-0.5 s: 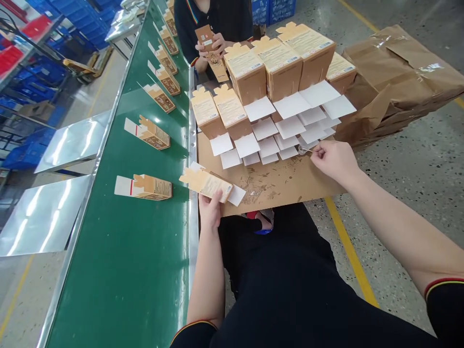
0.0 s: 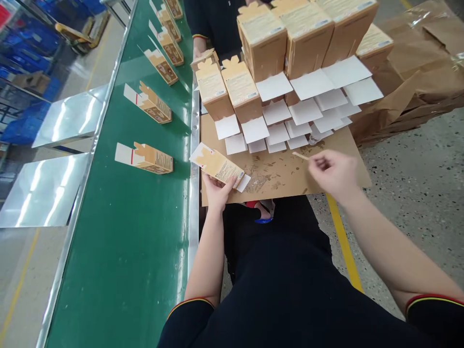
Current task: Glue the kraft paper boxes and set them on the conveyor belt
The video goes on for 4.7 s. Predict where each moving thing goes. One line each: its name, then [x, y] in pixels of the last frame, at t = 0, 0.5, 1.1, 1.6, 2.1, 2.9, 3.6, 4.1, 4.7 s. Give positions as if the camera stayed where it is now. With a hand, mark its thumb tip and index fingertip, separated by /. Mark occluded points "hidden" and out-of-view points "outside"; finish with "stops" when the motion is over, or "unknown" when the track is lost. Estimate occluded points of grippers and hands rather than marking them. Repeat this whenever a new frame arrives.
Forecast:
kraft paper box: [219, 167] [222, 168] [237, 174] [209, 179] [158, 183] stops
kraft paper box: hidden [209, 130] [209, 130] [209, 130] [209, 130] [198, 151] [214, 169] [220, 170] [230, 178]
thin wooden glue stick: [302, 157] [252, 185] [264, 194] [275, 193] [303, 173] [317, 140] [316, 141] [252, 185] [259, 195]
left hand: [235, 177]/[214, 167] [236, 178]/[214, 166] [244, 184]/[224, 174] [216, 186]/[191, 178] [164, 205]/[129, 212] [192, 155]/[193, 155] [225, 178]/[208, 169] [233, 181]/[212, 169] [244, 186]/[216, 174]
right hand: [306, 163]/[304, 165] [260, 191]/[261, 197] [271, 200]/[272, 206] [284, 200]/[283, 205] [306, 179]/[307, 183] [326, 146]/[320, 151] [318, 149]/[314, 154] [259, 191]/[259, 196] [267, 200]/[267, 207]

